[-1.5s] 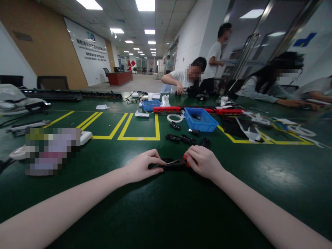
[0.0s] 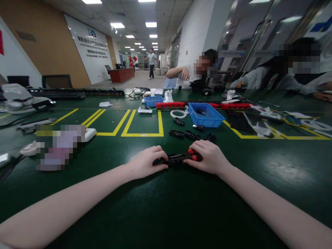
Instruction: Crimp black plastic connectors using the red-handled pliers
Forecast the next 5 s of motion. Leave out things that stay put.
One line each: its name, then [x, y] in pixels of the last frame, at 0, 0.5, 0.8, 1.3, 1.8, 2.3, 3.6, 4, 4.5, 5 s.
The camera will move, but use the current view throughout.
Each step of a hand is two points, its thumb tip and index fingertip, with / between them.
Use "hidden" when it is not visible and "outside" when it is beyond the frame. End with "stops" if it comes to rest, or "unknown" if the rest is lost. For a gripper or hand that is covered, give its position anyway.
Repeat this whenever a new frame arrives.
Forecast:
left hand: [166, 167]/[167, 162] [167, 162]/[172, 159] [167, 159]/[172, 158] [166, 161]/[171, 159] [166, 164]/[171, 160] [165, 167]/[170, 161] stops
right hand: [184, 160]/[190, 152] [185, 159]/[190, 151] [185, 159]/[190, 151] [184, 159]/[189, 152] [185, 159]/[189, 154] [188, 153]/[189, 154] [191, 150]/[190, 153] stops

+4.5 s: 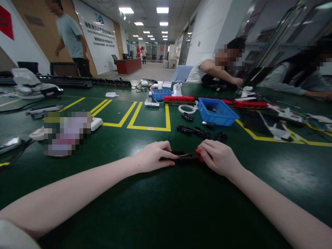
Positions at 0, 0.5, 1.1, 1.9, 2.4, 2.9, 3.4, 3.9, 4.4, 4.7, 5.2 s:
red-handled pliers: [197, 156] [196, 156] [198, 155] [195, 157] [197, 155] [200, 149] [201, 148] [200, 148] [204, 148] [204, 148] [198, 148]
left hand: [172, 164]/[179, 158] [171, 164]/[179, 158] [172, 164]/[179, 158] [172, 164]/[179, 159] [172, 164]/[179, 158] [172, 162]/[176, 157] [175, 159]/[178, 155] [175, 158]/[179, 159] [173, 157]/[175, 158] [173, 157]/[176, 158] [171, 156]/[180, 151]
right hand: [199, 148]/[199, 151] [200, 149]/[199, 153] [201, 147]/[199, 150] [199, 148]/[197, 151] [201, 147]/[199, 150] [201, 143]/[204, 147] [204, 142]/[202, 144] [203, 144]/[202, 144] [209, 159]/[205, 141] [209, 155]/[204, 141] [203, 154]/[201, 142]

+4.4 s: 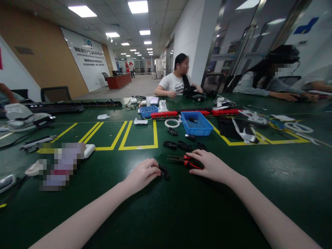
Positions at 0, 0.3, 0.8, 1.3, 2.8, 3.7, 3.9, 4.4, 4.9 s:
red-handled pliers: [185, 160] [184, 160] [180, 161] [178, 159] [182, 172] [183, 172] [183, 172] [182, 175] [181, 175]
left hand: [159, 173]/[160, 174] [158, 173]/[161, 173] [157, 173]/[164, 167] [156, 174]/[163, 162] [156, 174]/[157, 170] [155, 174]/[161, 162] [155, 175]/[161, 167] [156, 176]/[161, 171] [157, 176]/[160, 170]
right hand: [189, 171]/[185, 154] [189, 167]/[184, 154] [184, 166]/[182, 155] [183, 165]/[180, 154] [187, 179]/[184, 166] [187, 178]/[186, 166] [187, 179]/[185, 167] [187, 181]/[183, 169] [185, 183]/[182, 169]

